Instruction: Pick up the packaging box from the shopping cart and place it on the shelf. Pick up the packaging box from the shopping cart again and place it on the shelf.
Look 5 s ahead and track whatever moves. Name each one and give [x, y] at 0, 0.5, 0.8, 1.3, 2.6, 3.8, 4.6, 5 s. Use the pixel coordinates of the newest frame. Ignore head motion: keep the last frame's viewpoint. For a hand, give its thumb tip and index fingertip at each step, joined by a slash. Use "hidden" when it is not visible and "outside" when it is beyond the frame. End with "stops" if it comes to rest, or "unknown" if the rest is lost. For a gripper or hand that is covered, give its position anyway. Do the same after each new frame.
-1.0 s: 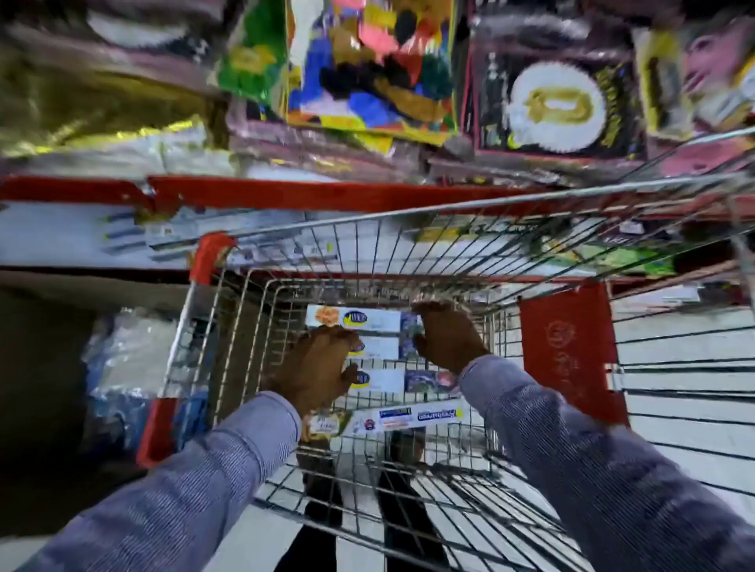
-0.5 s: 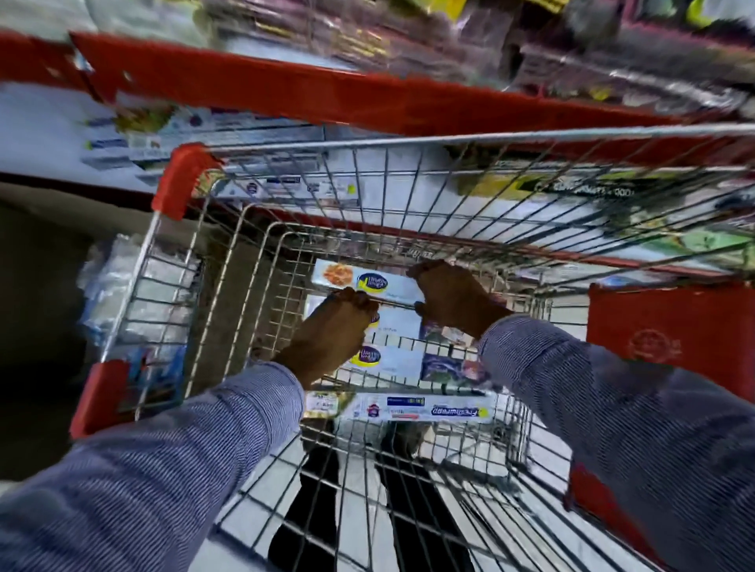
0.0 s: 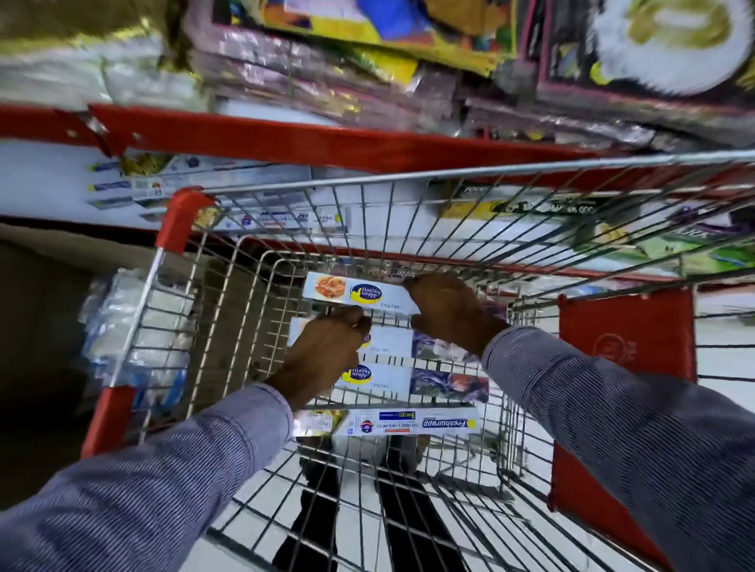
light blue cling wrap box: [396, 297] [384, 113] hidden hidden hidden hidden hidden hidden
light blue cling wrap box: [389, 341] [338, 302] hidden hidden hidden hidden hidden hidden
left hand: [336, 365]/[352, 335] [188, 378]/[262, 201] unknown
right hand: [418, 318]/[411, 286] [444, 179]/[429, 55] unknown

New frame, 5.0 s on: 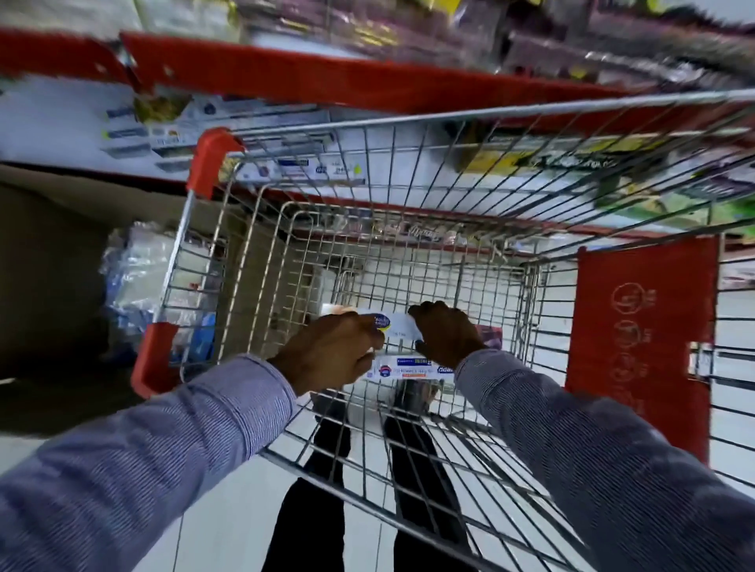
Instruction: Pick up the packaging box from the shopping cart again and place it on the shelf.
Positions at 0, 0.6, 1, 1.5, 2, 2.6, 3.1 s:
light blue cling wrap box: [403, 328] [425, 279] [457, 138] hidden hidden hidden hidden
white Freshwrapp foil box: [395, 368] [411, 363] [456, 314] hidden hidden hidden hidden
left hand: [367, 356]/[371, 352] [394, 355]/[389, 356] [395, 348]/[420, 274] unknown
right hand: [421, 344]/[416, 315] [437, 302]/[436, 263] [471, 189]/[473, 122] unknown

